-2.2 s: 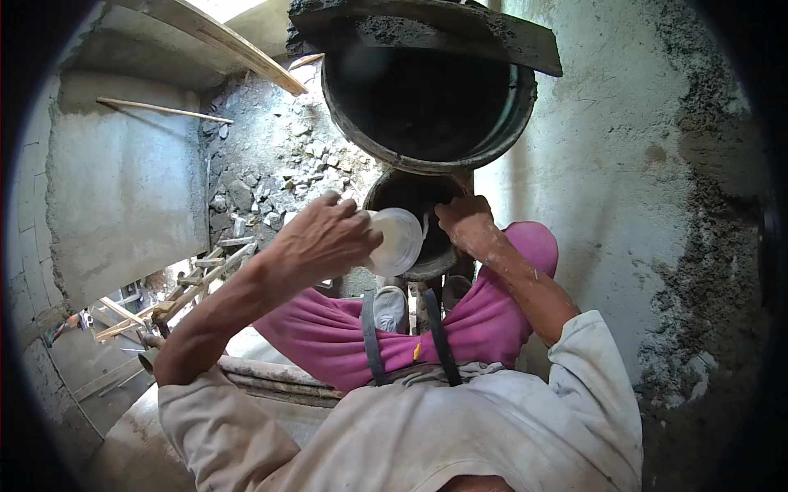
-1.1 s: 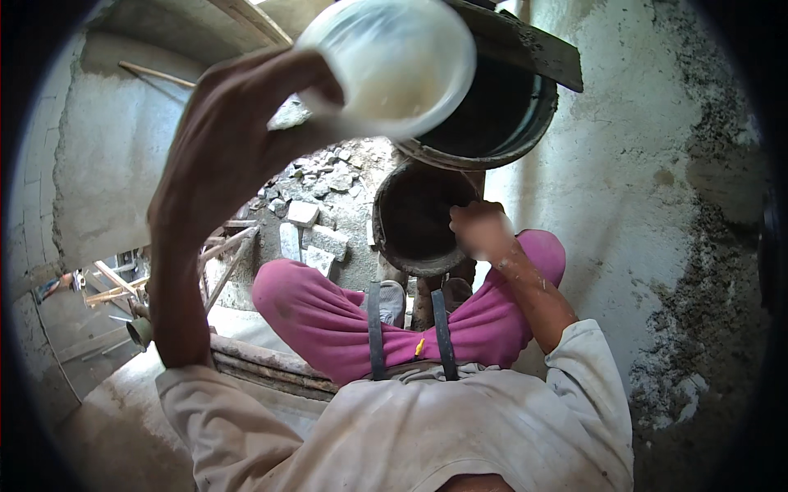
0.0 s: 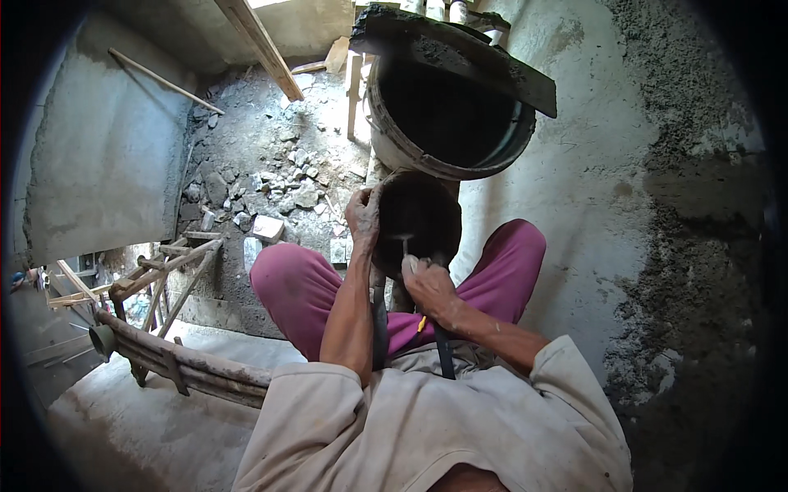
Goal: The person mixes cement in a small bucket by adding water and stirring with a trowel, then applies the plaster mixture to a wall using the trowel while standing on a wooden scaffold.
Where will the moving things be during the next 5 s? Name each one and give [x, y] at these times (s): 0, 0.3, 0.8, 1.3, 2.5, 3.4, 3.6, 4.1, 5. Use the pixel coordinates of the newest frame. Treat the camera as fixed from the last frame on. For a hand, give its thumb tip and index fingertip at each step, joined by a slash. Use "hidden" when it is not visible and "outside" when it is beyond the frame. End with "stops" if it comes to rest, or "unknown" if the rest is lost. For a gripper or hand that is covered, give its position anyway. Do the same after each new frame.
metal trowel with wooden handle: [405, 245] [417, 199] [426, 264] [387, 244] [403, 249] [400, 235] [422, 232] [408, 235] [424, 238]
small black cement-stained bucket: [415, 225] [405, 224] [419, 230] [397, 224] [400, 222] stops
left hand: [378, 189]/[377, 194] [378, 188]/[372, 193] [408, 187]/[400, 193] [357, 186]/[353, 191] [359, 180]/[355, 187] [366, 183]/[361, 190] stops
right hand: [415, 277]/[413, 262] [441, 236]/[431, 215] [429, 281]/[435, 278] [404, 247]/[398, 252] [423, 274]/[421, 267] [409, 247]/[413, 251] [430, 260]/[426, 239] [419, 268]/[412, 250] [429, 263]/[427, 252]

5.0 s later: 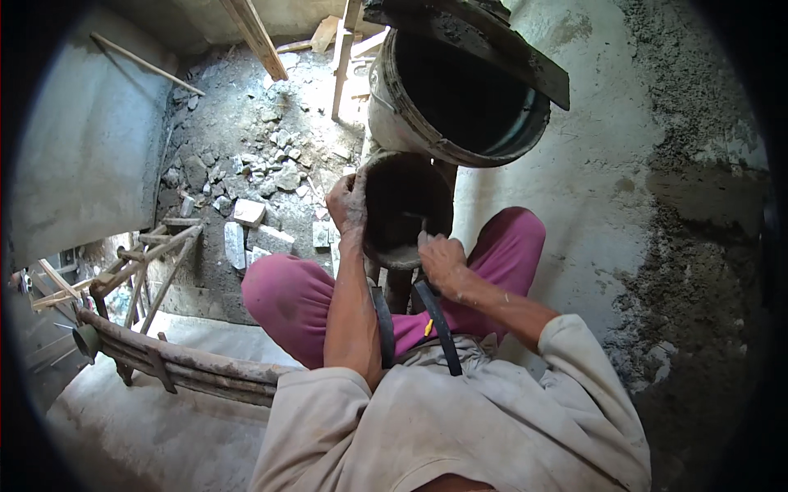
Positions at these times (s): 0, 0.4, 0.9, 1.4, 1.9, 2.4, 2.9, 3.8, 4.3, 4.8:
metal trowel with wooden handle: [424, 225] [415, 218] [404, 241] [416, 225] [434, 254] outside hidden hidden outside hidden
small black cement-stained bucket: [405, 209] [405, 210] [400, 211] [394, 217] [327, 255] hidden hidden hidden hidden hidden
left hand: [362, 168]/[358, 176] [361, 169]/[355, 174] [355, 178]/[352, 185] [358, 210]/[353, 184] [284, 290]/[256, 251] unknown
right hand: [429, 252]/[426, 240] [426, 250]/[422, 234] [425, 269]/[418, 255] [438, 254]/[430, 237] [499, 373]/[488, 332] outside unknown

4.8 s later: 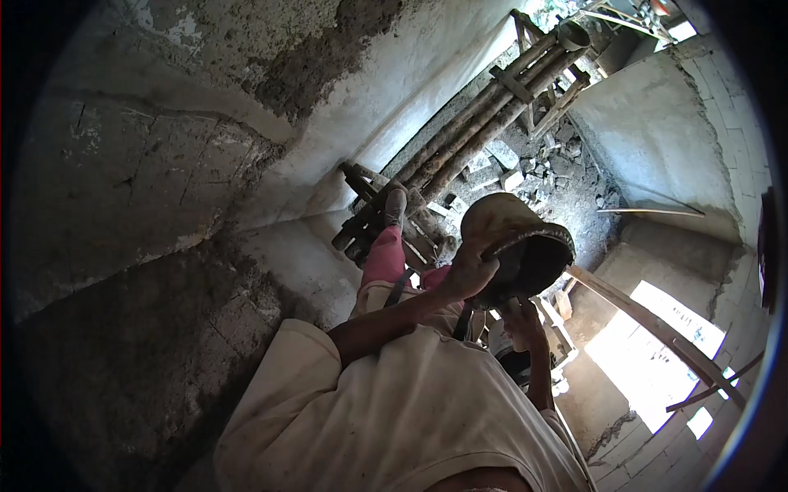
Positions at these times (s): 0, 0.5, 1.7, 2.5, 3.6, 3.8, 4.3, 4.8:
metal trowel with wooden handle: [517, 293] [479, 182] [315, 54] [413, 149] outside [341, 43] [436, 119] [416, 204]
small black cement-stained bucket: [517, 250] [448, 169] [317, 147] [426, 110] [324, 140] [327, 111] [398, 94] [435, 162]
left hand: [491, 258]/[510, 229] [410, 174]/[407, 155] [290, 167]/[285, 159] [393, 112]/[397, 85] [288, 145]/[282, 139] [295, 124]/[290, 115] [357, 100]/[355, 63] [388, 154]/[399, 120]
right hand: [502, 309]/[503, 303] [478, 229]/[474, 234] [350, 105]/[345, 89] [436, 176]/[426, 170] [242, 21]/[258, 1] [361, 96]/[367, 75] [439, 146]/[439, 132] [442, 211]/[426, 215]

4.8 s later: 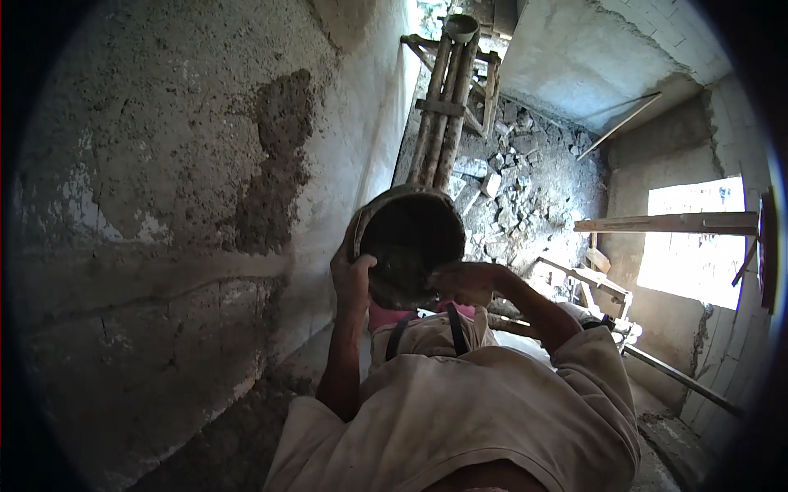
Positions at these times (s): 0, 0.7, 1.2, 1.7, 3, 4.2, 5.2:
metal trowel with wooden handle: [412, 283] [335, 171] [457, 73] [220, 121] [342, 119] [360, 124] [307, 76]
small black cement-stained bucket: [408, 246] [314, 228] [324, 238] [318, 195] [324, 111] [353, 126] [320, 145]
left hand: [368, 261]/[361, 227] [287, 249]/[285, 246] [303, 260]/[297, 255] [287, 217]/[277, 214] [297, 139]/[284, 127] [324, 145]/[322, 141] [294, 161]/[292, 162]
right hand: [435, 279]/[425, 286] [360, 200]/[355, 212] [415, 96]/[426, 97] [249, 154]/[248, 144] [362, 137]/[352, 119] [389, 129]/[386, 146] [332, 105]/[332, 92]

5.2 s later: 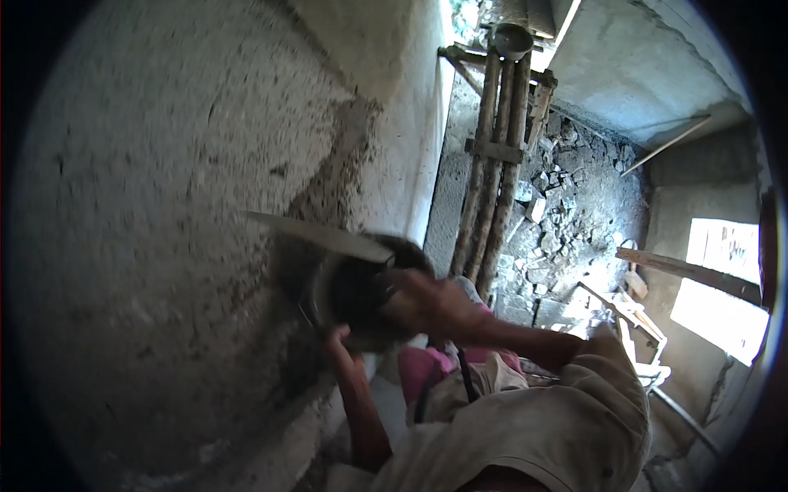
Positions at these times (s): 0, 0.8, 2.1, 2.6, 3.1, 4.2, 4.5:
metal trowel with wooden handle: [342, 244] [423, 247] [247, 273] [563, 284] [592, 294] [607, 130] [614, 78]
small black cement-stained bucket: [369, 293] [384, 314] [374, 343] [386, 285] [394, 203] [417, 49] [444, 21]
left hand: [340, 328]/[336, 317] [365, 352]/[326, 302] [340, 381]/[336, 371] [345, 328]/[346, 325] [366, 243]/[359, 230] [407, 57]/[401, 49] [438, 25]/[433, 23]
right hand: [395, 319]/[390, 278] [453, 304]/[452, 284] [308, 289]/[316, 264] [541, 289]/[546, 283] [583, 280]/[574, 285] [595, 127]/[591, 131] [604, 76]/[602, 83]

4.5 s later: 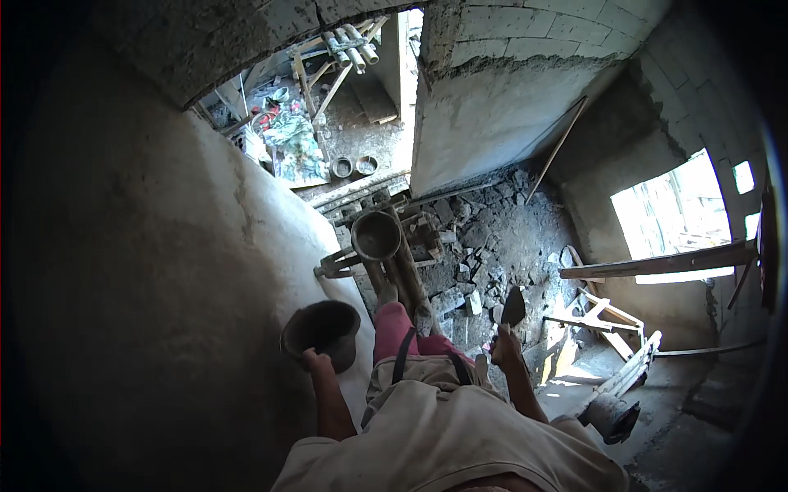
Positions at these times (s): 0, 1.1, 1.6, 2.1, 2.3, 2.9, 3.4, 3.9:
metal trowel with wooden handle: [512, 312] [468, 317] [463, 333] [456, 337] [446, 337] [463, 391] [414, 424] [419, 462]
small black cement-stained bucket: [320, 336] [403, 138] [403, 138] [403, 138] [403, 138] hidden hidden hidden
small black cement-stained bucket: [376, 236] [376, 236] [376, 236] [379, 237] [379, 235] [383, 225] [368, 234] [412, 252]
left hand: [321, 352]/[313, 344] [337, 239]/[331, 239] [363, 215]/[352, 216] [370, 225]/[363, 215] [370, 228]/[364, 231] [372, 221]/[362, 227] [348, 197]/[339, 206] [405, 214]/[397, 223]
right hand: [502, 327]/[501, 331] [450, 331]/[454, 336] [445, 344]/[449, 352] [436, 346]/[441, 353] [427, 344]/[430, 352] [439, 383]/[438, 389] [408, 406]/[403, 410] [421, 448]/[415, 448]

